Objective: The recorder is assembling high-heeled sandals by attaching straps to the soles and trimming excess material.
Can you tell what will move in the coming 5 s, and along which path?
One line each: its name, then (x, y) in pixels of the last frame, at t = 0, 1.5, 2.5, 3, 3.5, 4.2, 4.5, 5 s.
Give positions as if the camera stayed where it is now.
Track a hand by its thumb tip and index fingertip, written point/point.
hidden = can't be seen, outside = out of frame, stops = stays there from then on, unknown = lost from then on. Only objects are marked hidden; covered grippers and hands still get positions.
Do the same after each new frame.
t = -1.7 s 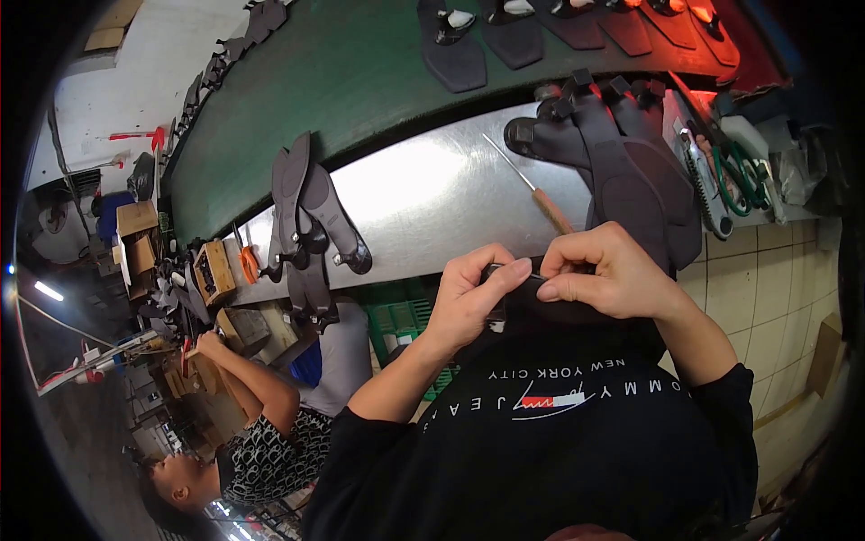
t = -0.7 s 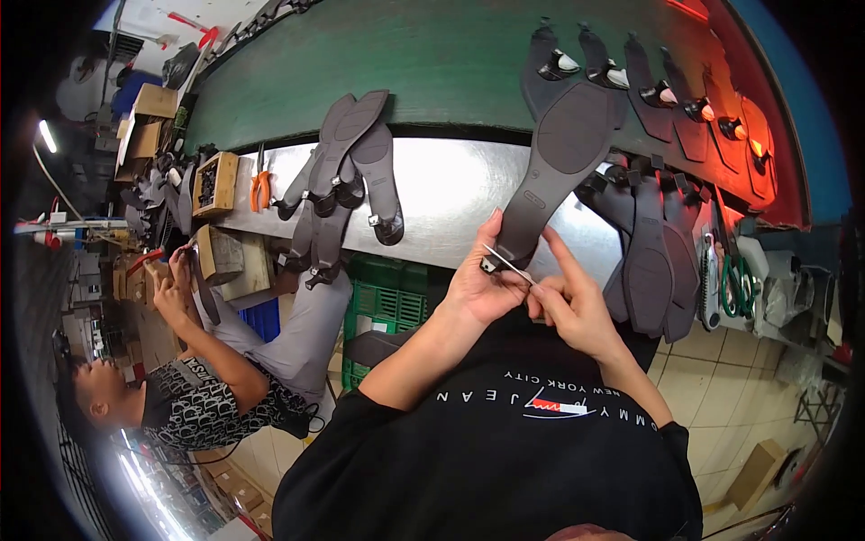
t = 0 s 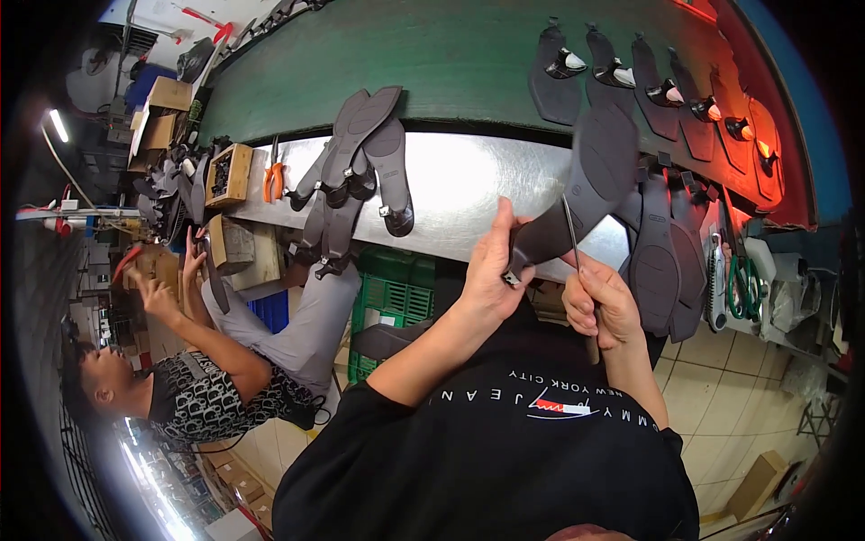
wooden-handled metal awl: (581, 281) (582, 323) (586, 244) (580, 239) (574, 235) (608, 200) (625, 191) (624, 212)
black sandal sole with attached heel: (584, 193) (585, 194) (366, 132) (403, 152) (378, 152) stops
black sandal sole: (553, 78) (553, 78) (553, 78) (553, 78) (553, 78) (553, 78) (548, 67) (663, 263)
glossy black heel: (566, 64) (566, 64) (566, 64) (566, 64) (566, 64) (541, 63) (539, 46) (579, 241)
left hand: (493, 202)/(526, 226) (519, 231)/(557, 256) (340, 167)/(345, 161) (374, 194)/(372, 190) (422, 145)/(419, 131) (541, 73)/(527, 67) (535, 64)/(526, 47) (551, 247)/(561, 219)
right hand: (581, 270)/(555, 248) (588, 329)/(589, 330) (593, 252)/(592, 266) (570, 259)/(570, 266) (578, 253)/(579, 240) (619, 239)/(617, 213) (629, 226)/(631, 199) (663, 249)/(665, 217)

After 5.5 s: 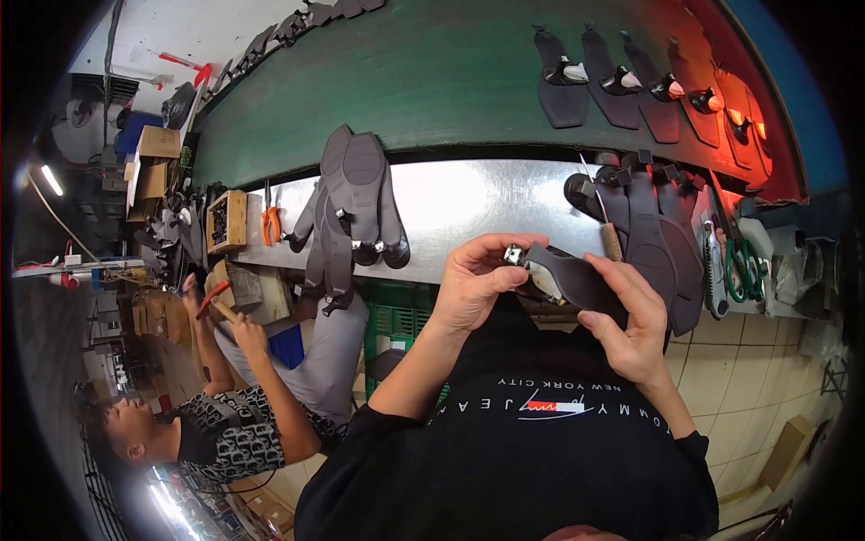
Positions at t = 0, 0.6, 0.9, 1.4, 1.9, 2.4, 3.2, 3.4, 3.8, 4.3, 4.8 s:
black sandal sole: (584, 284) (574, 282) (571, 287) (573, 300) (578, 291) (575, 285) (578, 292) (574, 300) (567, 309) (563, 320) (569, 334)
glossy black heel: (537, 270) (539, 262) (546, 267) (562, 280) (559, 276) (558, 273) (559, 274) (553, 283) (551, 292) (546, 301) (541, 304)
left hand: (521, 274)/(525, 241) (523, 276)/(528, 244) (527, 289)/(535, 255) (515, 302)/(541, 277) (530, 293)/(546, 255) (531, 290)/(546, 251) (525, 268)/(542, 229) (525, 269)/(545, 250) (534, 278)/(553, 274) (540, 295)/(547, 290) (530, 312)/(534, 302)
right hand: (586, 315)/(592, 257) (588, 308)/(585, 263) (584, 310)/(581, 263) (579, 320)/(573, 275) (577, 304)/(573, 272) (572, 308)/(564, 296) (565, 320)/(569, 302) (570, 306)/(581, 286) (565, 306)/(581, 303) (566, 310)/(579, 305) (561, 317)/(565, 313)

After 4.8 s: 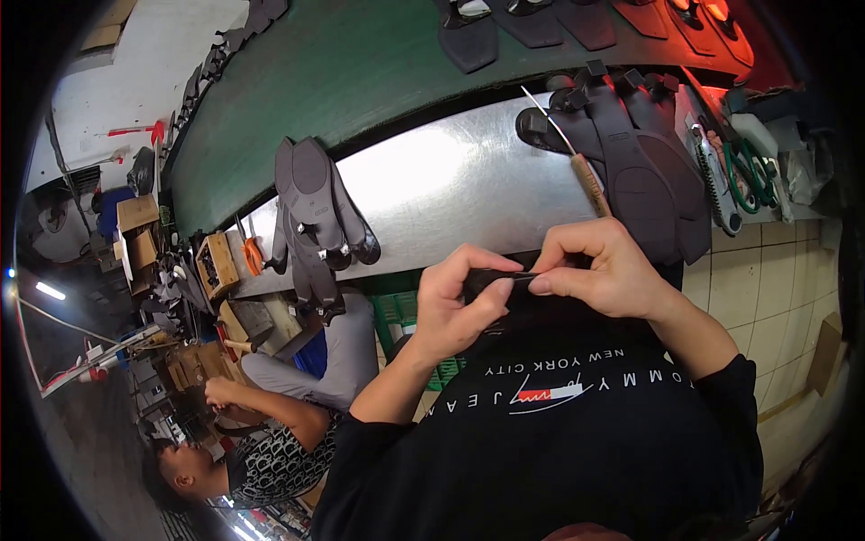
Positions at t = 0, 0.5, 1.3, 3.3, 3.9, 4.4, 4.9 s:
wooden-handled metal awl: (574, 154) (557, 128) (503, 250) (495, 264) (490, 270) (531, 235) (533, 222)
black sandal sole: (554, 298) (461, 161) (490, 159) (367, 168) (425, 134) (406, 175) (383, 168)
glossy black heel: (495, 285) (425, 248) (474, 257) (480, 248) (481, 222) (516, 211) (509, 227)
left hand: (506, 282)/(509, 269) (403, 231)/(410, 213) (438, 215)/(450, 218) (395, 215)/(456, 232) (399, 200)/(458, 173) (478, 216)/(477, 177) (493, 237)/(466, 180)
right hand: (541, 281)/(546, 275) (579, 163)/(573, 130) (513, 258)/(493, 210) (508, 273)/(508, 266) (503, 275)/(477, 222) (531, 234)/(498, 199) (538, 219)/(514, 223)

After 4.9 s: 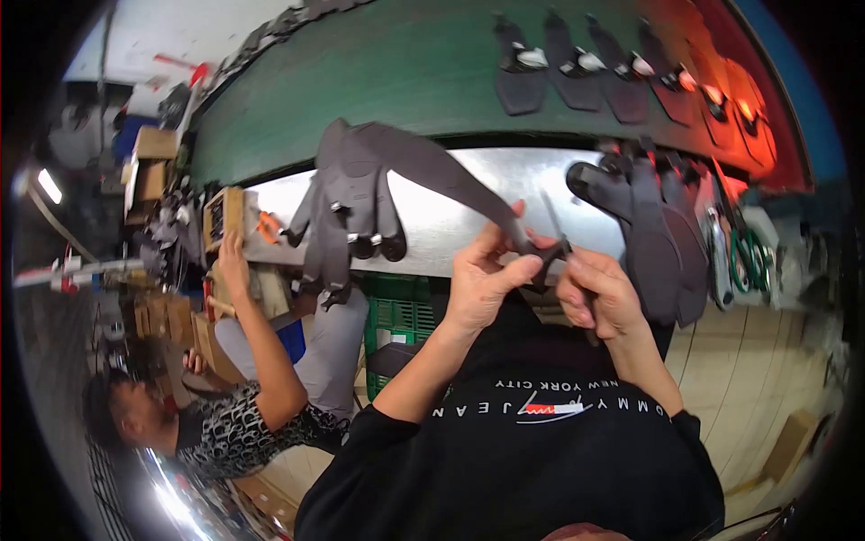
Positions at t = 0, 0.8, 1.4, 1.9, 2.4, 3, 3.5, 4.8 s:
wooden-handled metal awl: (570, 260) (623, 205) (633, 196) (625, 211) (617, 227) stops
black sandal sole: (443, 173) (332, 224) stops
glossy black heel: (538, 261) (351, 283) stops
black sandal sole: (518, 70) (518, 70) (518, 70) (597, 229) (605, 291) (583, 292) (581, 293) (585, 302)
glossy black heel: (524, 60) (524, 60) (538, 58) (588, 192) (544, 273) (545, 275) (545, 278) (555, 286)
left hand: (536, 262)/(522, 207) (461, 107)/(431, 81) (534, 68)/(518, 55) (559, 199)/(558, 178) (519, 275)/(525, 241) (528, 285)/(533, 249) (530, 287)/(541, 251) (524, 295)/(553, 257)
right hand: (576, 257)/(553, 256) (630, 225)/(622, 193) (640, 212)/(644, 200) (665, 229)/(649, 195) (598, 330)/(623, 287) (587, 321)/(593, 273) (590, 319)/(589, 273) (575, 311)/(571, 288)

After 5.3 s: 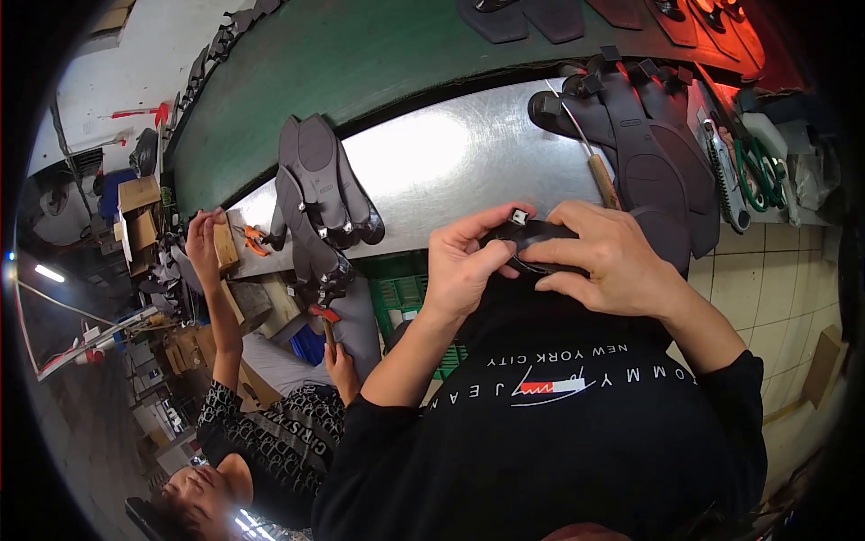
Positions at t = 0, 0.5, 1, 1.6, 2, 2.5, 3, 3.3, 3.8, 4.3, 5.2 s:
wooden-handled metal awl: (591, 154) (591, 154) (591, 154) (591, 154) (591, 154) (591, 154) (587, 141) (586, 133) (516, 246) (540, 226) (508, 244)
black sandal sole: (551, 237) (551, 237) (549, 235) (552, 257) (551, 262) (552, 277) (537, 238) (440, 140) (505, 117) (546, 139) (582, 161)
glossy black heel: (515, 238) (516, 234) (515, 229) (509, 253) (515, 260) (508, 270) (443, 264) (436, 216) (479, 232) (482, 226) (476, 223)
left hand: (509, 246)/(518, 206) (511, 238)/(520, 200) (512, 236)/(523, 196) (501, 234)/(526, 215) (513, 243)/(536, 231) (519, 257)/(530, 250) (440, 248)/(449, 229) (410, 207)/(427, 190) (451, 190)/(470, 191) (438, 186)/(468, 192) (388, 195)/(466, 212)
right hand: (552, 278)/(541, 255) (549, 275)/(550, 253) (552, 272)/(554, 255) (560, 259)/(569, 243) (556, 259)/(571, 253) (551, 271)/(560, 251) (596, 180)/(593, 168) (595, 154)/(591, 126) (530, 250)/(506, 198) (542, 232)/(519, 200) (524, 247)/(513, 239)

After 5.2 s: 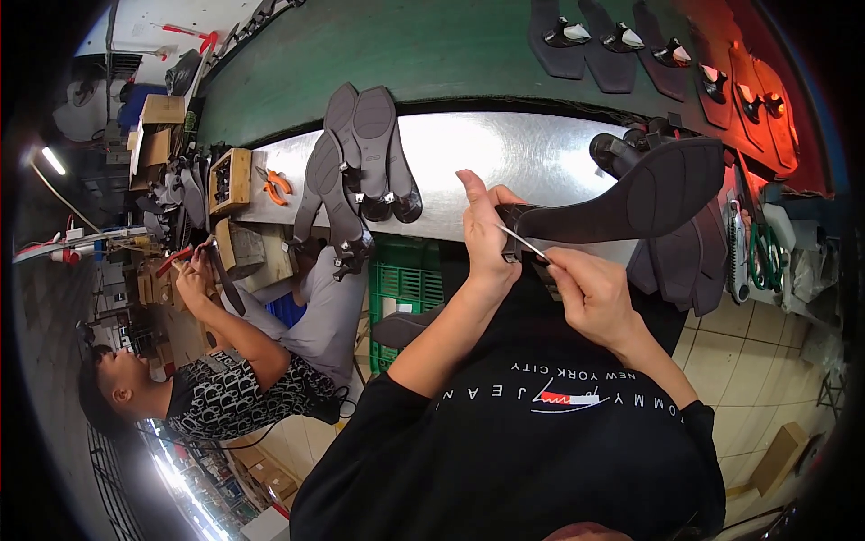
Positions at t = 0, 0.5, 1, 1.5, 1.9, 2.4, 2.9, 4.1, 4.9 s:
wooden-handled metal awl: (546, 258) (549, 250) (574, 230) (590, 213) (603, 199) (702, 182) (659, 184) (623, 196) (623, 196)
black sandal sole: (622, 206) (527, 115) (567, 165) (568, 169) (552, 167) (341, 136) stops
glossy black heel: (515, 233) (519, 235) (536, 240) (536, 255) (526, 228) (344, 181) stops
black sandal sole: (556, 41) (556, 41) (556, 41) (556, 41) (556, 41) (556, 41) (556, 41) (663, 280) (600, 253)
glossy black heel: (566, 32) (566, 32) (566, 32) (566, 32) (566, 32) (566, 32) (555, 35) (563, 223) (566, 235)
left hand: (451, 178)/(516, 218) (493, 173)/(529, 193) (517, 209)/(541, 215) (523, 217)/(542, 223) (500, 200)/(521, 197) (305, 181)/(282, 174) (554, 42)/(529, 18) (551, 221)/(555, 186) (554, 246)/(558, 208)
right hand: (560, 264)/(553, 254) (557, 256)/(557, 257) (556, 264)/(557, 216) (544, 233)/(539, 209) (583, 217)/(582, 171) (699, 191)/(689, 163) (671, 196)/(669, 169) (642, 264)/(679, 232) (610, 284)/(618, 234)

